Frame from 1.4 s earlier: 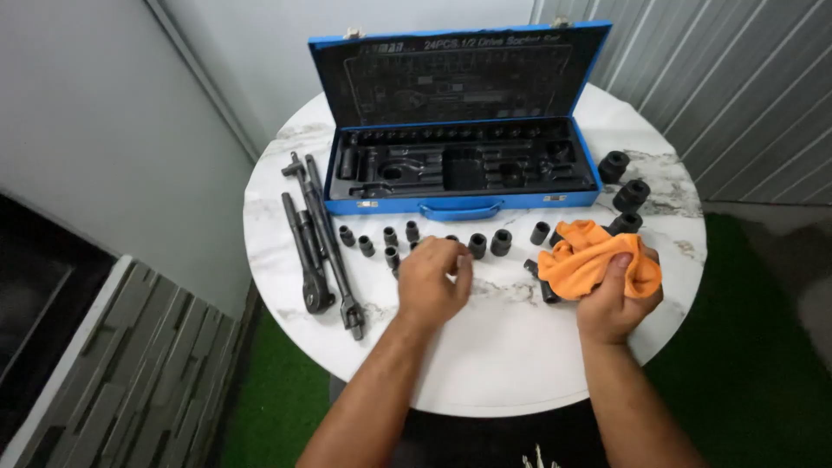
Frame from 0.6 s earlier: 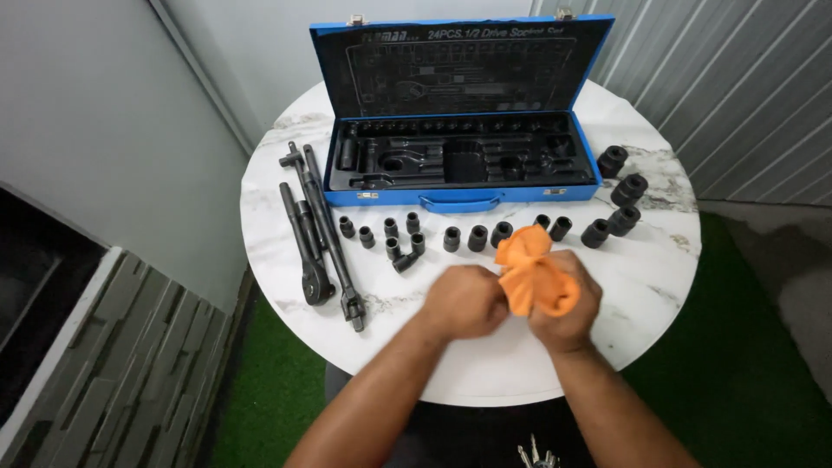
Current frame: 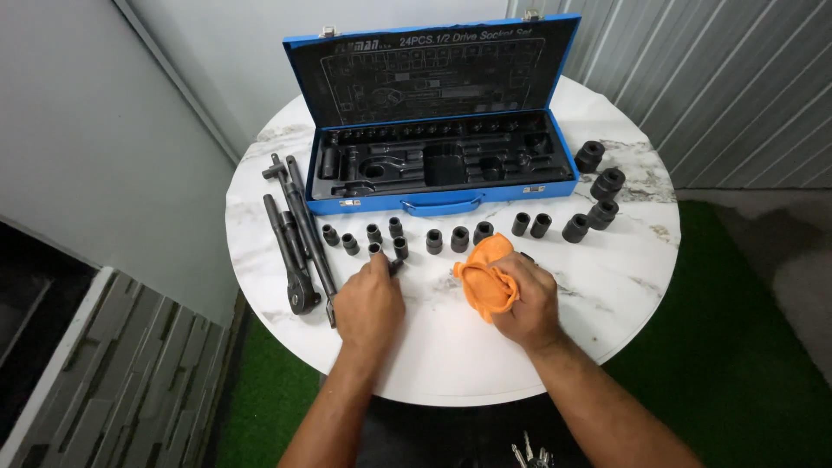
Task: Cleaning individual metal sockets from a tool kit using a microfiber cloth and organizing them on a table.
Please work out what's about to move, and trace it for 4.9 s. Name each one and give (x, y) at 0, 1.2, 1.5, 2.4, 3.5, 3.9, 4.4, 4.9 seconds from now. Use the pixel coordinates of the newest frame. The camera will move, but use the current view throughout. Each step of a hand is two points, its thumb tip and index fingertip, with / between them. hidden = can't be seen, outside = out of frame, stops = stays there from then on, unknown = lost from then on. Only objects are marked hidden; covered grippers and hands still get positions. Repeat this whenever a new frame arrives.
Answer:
orange microfiber cloth: (487, 277) (486, 277) (511, 269) (602, 114) (536, 261) (492, 281) (515, 267) (501, 274)
large black socket: (589, 156) (589, 156) (589, 156) (593, 131) (464, 243) (476, 254) (463, 237) (450, 236)
left hand: (389, 282)/(383, 275) (391, 278)/(379, 249) (471, 266)/(479, 259) (471, 248)/(478, 249) (469, 256)/(451, 212) (487, 268)/(486, 230) (447, 233)/(464, 207) (448, 239)/(449, 204)
right hand: (483, 276)/(487, 276) (483, 274)/(489, 276) (517, 259)/(514, 261) (604, 129)/(603, 112) (559, 278)/(574, 264) (469, 284)/(483, 267) (525, 252)/(543, 286) (511, 259)/(505, 264)

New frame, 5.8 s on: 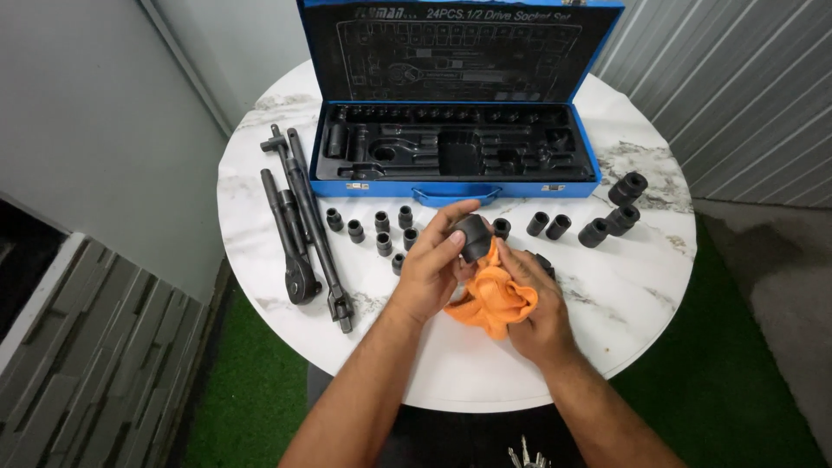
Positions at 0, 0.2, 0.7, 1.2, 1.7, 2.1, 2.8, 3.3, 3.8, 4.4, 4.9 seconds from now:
orange microfiber cloth: (493, 298) (492, 298) (546, 252) (494, 300) (513, 303) (519, 302) (535, 284) (503, 311) (496, 309) (529, 294) (534, 282)
large black socket: (472, 238) (471, 238) (476, 246) (483, 272) (489, 263) (495, 263) (490, 236) (483, 268) (491, 262) (506, 256) (479, 242)
left hand: (463, 236)/(478, 203) (463, 237)/(475, 205) (487, 259)/(471, 211) (484, 240)/(500, 263) (497, 248)/(501, 246) (517, 270)/(513, 245) (475, 245)/(487, 215) (476, 243)/(505, 253) (493, 245)/(507, 241) (508, 267)/(517, 233) (476, 248)/(479, 210)
right hand: (497, 286)/(500, 240) (492, 290)/(496, 243) (561, 267)/(584, 232) (476, 302)/(481, 290) (506, 287)/(498, 279) (494, 301)/(489, 278) (521, 269)/(533, 257) (491, 289)/(474, 287) (486, 300)/(491, 278) (518, 304)/(545, 285) (546, 268)/(573, 266)

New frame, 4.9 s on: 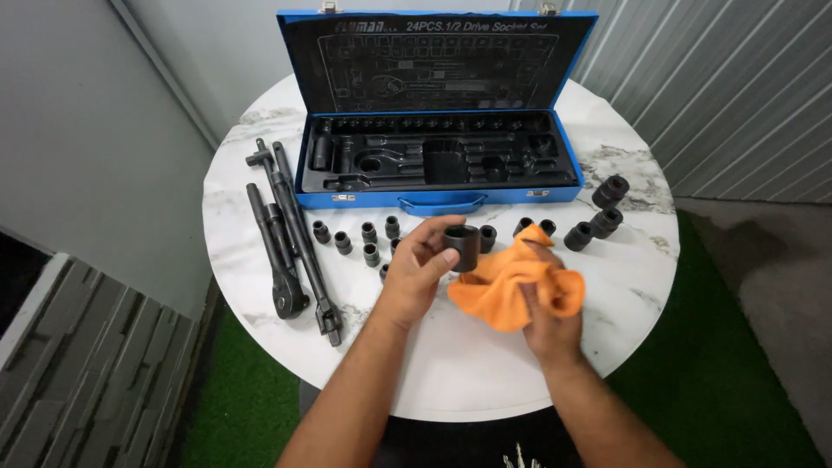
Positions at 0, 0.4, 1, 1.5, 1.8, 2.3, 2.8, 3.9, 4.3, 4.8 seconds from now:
orange microfiber cloth: (515, 285) (485, 303) (501, 323) (497, 316) (514, 299) (532, 285) (475, 303) (499, 303) (492, 310) (523, 288)
large black socket: (460, 247) (475, 260) (485, 289) (489, 283) (477, 271) (465, 250) (467, 247) (483, 264) (481, 271) (481, 258)
left hand: (457, 253)/(460, 216) (487, 279)/(480, 242) (499, 300)/(485, 313) (488, 263)/(480, 301) (495, 274)/(482, 290) (452, 233)/(469, 256) (450, 235)/(469, 254) (491, 290)/(479, 239) (498, 282)/(491, 270) (491, 281)/(481, 231)
right hand: (526, 271)/(551, 267) (482, 294)/(495, 248) (494, 290)/(488, 269) (519, 286)/(491, 264) (501, 276)/(501, 266) (553, 266)/(566, 256) (478, 301)/(476, 265) (494, 285)/(492, 245) (474, 301)/(483, 282) (538, 263)/(527, 273)

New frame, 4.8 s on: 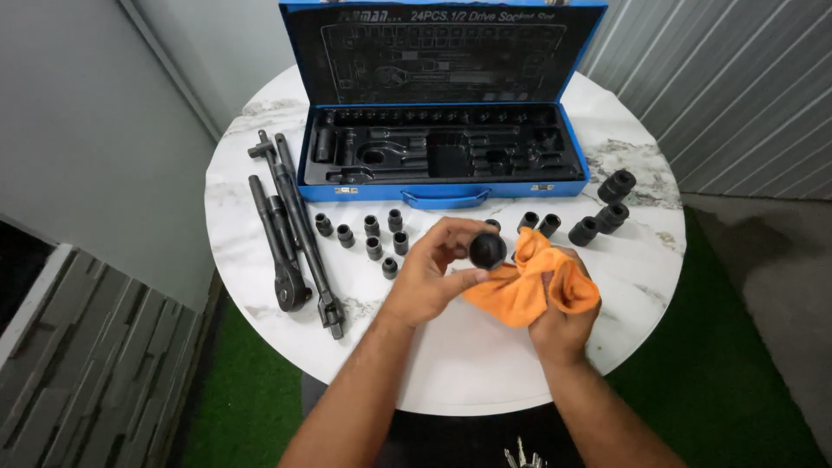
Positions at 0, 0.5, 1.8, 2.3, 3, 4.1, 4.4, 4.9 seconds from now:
orange microfiber cloth: (530, 282) (527, 284) (510, 299) (506, 286) (482, 294) (526, 297) (514, 301) (490, 303)
large black socket: (487, 251) (486, 250) (481, 256) (445, 232) (460, 242) (466, 243) (455, 245) (470, 262)
left hand: (498, 275)/(488, 224) (497, 276)/(485, 226) (505, 279)/(497, 228) (451, 229)/(446, 207) (470, 237)/(471, 227) (441, 225)/(473, 226) (430, 218)/(469, 234) (463, 229)/(477, 251)
right hand: (545, 257)/(535, 267) (536, 264)/(532, 263) (505, 278)/(499, 283) (494, 294)/(509, 283) (481, 299)/(485, 251) (512, 281)/(506, 260) (516, 292)/(508, 260) (476, 302)/(481, 268)

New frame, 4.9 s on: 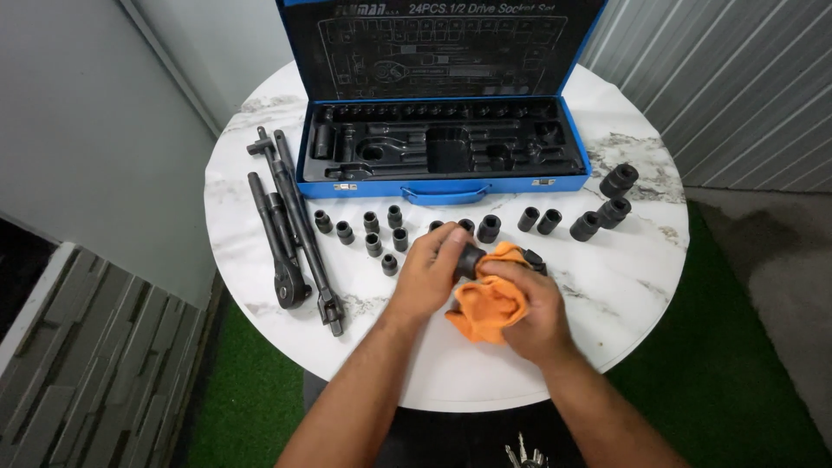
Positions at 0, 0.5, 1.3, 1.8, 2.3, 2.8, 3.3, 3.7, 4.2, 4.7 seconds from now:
orange microfiber cloth: (489, 302) (488, 290) (499, 286) (530, 284) (511, 291) (503, 285) (509, 300) (500, 304) (599, 118) (556, 140)
large black socket: (468, 260) (466, 266) (470, 252) (473, 233) (471, 239) (478, 246) (490, 260) (488, 266) (599, 87) hidden
left hand: (462, 227)/(475, 249) (459, 223)/(477, 260) (482, 244)/(480, 240) (468, 239)/(467, 213) (469, 240)/(476, 211) (498, 272)/(484, 224) (504, 279)/(499, 241) (489, 267)/(482, 218) (512, 291)/(507, 261) (510, 290)/(506, 271)
right hand: (475, 300)/(480, 266) (485, 293)/(477, 274) (498, 280)/(494, 260) (531, 264)/(523, 260) (513, 272)/(525, 291) (480, 285)/(503, 239) (496, 278)/(508, 253) (476, 289)/(489, 235) (596, 115)/(607, 71) (565, 143)/(557, 135)

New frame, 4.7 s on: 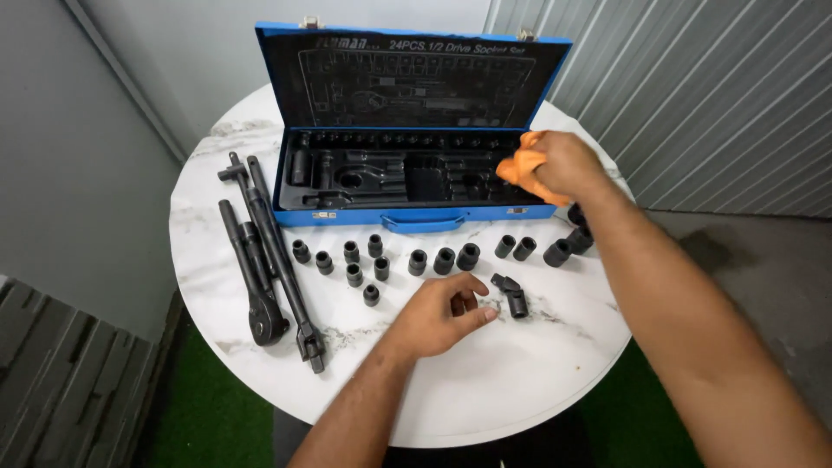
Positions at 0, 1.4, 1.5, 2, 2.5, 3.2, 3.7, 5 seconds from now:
orange microfiber cloth: (526, 169) (494, 345) (494, 346) (489, 361) (489, 355) (490, 348) (487, 347) (508, 335)
large black socket: (576, 213) (576, 213) (576, 213) (576, 213) (531, 234) (442, 274) (441, 285) (462, 302)
left hand: (490, 315)/(485, 296) (477, 314)/(490, 297) (477, 313)/(489, 296) (569, 246)/(567, 234) (596, 205)/(588, 203) (455, 304)/(450, 258) (446, 302)/(452, 266) (454, 300)/(470, 281)
right hand: (535, 172)/(528, 164) (479, 341)/(486, 321) (480, 342)/(484, 323) (485, 354)/(472, 333) (505, 351)/(526, 361) (485, 350)/(474, 320) (482, 351)/(476, 326) (516, 330)/(534, 285)

